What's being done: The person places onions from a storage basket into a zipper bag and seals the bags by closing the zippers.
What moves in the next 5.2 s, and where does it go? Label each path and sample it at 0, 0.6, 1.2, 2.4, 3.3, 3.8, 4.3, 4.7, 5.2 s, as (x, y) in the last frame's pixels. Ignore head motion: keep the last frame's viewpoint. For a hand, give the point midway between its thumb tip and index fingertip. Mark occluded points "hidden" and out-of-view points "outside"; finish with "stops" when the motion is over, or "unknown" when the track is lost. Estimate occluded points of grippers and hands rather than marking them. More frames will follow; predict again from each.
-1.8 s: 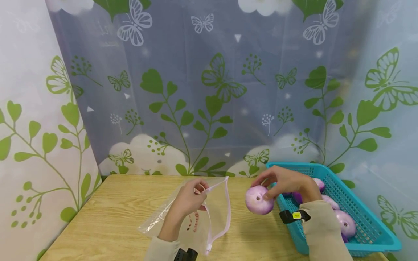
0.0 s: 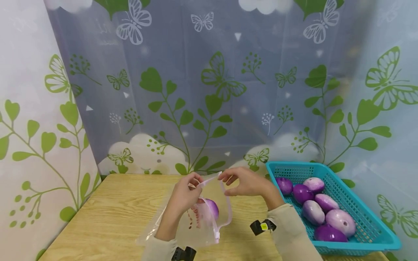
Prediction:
right hand: (221, 184) (234, 174) (261, 169) (280, 177) (277, 180) (280, 177) (279, 176) (278, 178) (276, 180)

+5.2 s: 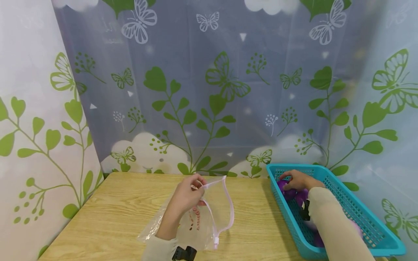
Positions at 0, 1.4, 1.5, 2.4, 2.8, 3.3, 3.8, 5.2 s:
dark purple onion: (286, 188) (286, 185) (287, 184) (291, 168) (286, 162) (275, 161) (266, 164) (246, 177)
right hand: (279, 181) (280, 177) (281, 176) (285, 160) (280, 155) (270, 155) (262, 157) (243, 170)

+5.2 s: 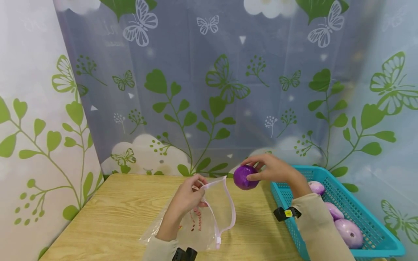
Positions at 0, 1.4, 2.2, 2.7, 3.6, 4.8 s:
dark purple onion: (246, 177) (228, 195) (222, 206) (203, 217) stops
right hand: (243, 171) (225, 187) (217, 197) (219, 197) (236, 182) (267, 179)

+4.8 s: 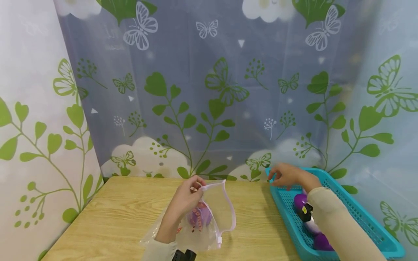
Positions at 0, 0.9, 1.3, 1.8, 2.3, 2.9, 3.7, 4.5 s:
dark purple onion: (301, 202) (301, 202) (304, 203) (300, 204) (295, 206) (292, 204) (295, 203) (294, 189)
right hand: (266, 181) (290, 187) (296, 189) (293, 192) (284, 195) (282, 194) (285, 191) (286, 180)

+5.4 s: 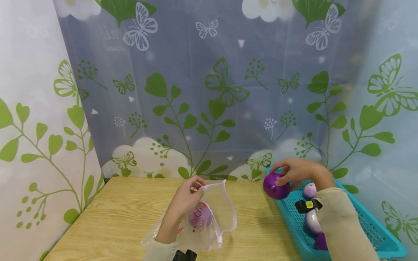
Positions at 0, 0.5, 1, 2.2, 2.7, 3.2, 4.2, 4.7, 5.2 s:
dark purple onion: (277, 186) (261, 193) (250, 199) (222, 214) (220, 217) stops
right hand: (268, 177) (254, 184) (243, 190) (217, 206) (221, 201) (234, 192) (262, 178) (287, 180) (303, 181)

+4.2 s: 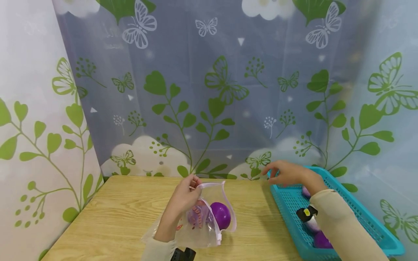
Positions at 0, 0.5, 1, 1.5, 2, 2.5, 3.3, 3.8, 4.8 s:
pale purple onion: (306, 191) (306, 191) (306, 191) (311, 189) (307, 192) (301, 199) (296, 201) (295, 200) (288, 185)
right hand: (262, 177) (287, 178) (302, 180) (304, 181) (302, 181) (295, 185) (286, 190) (285, 189) (279, 175)

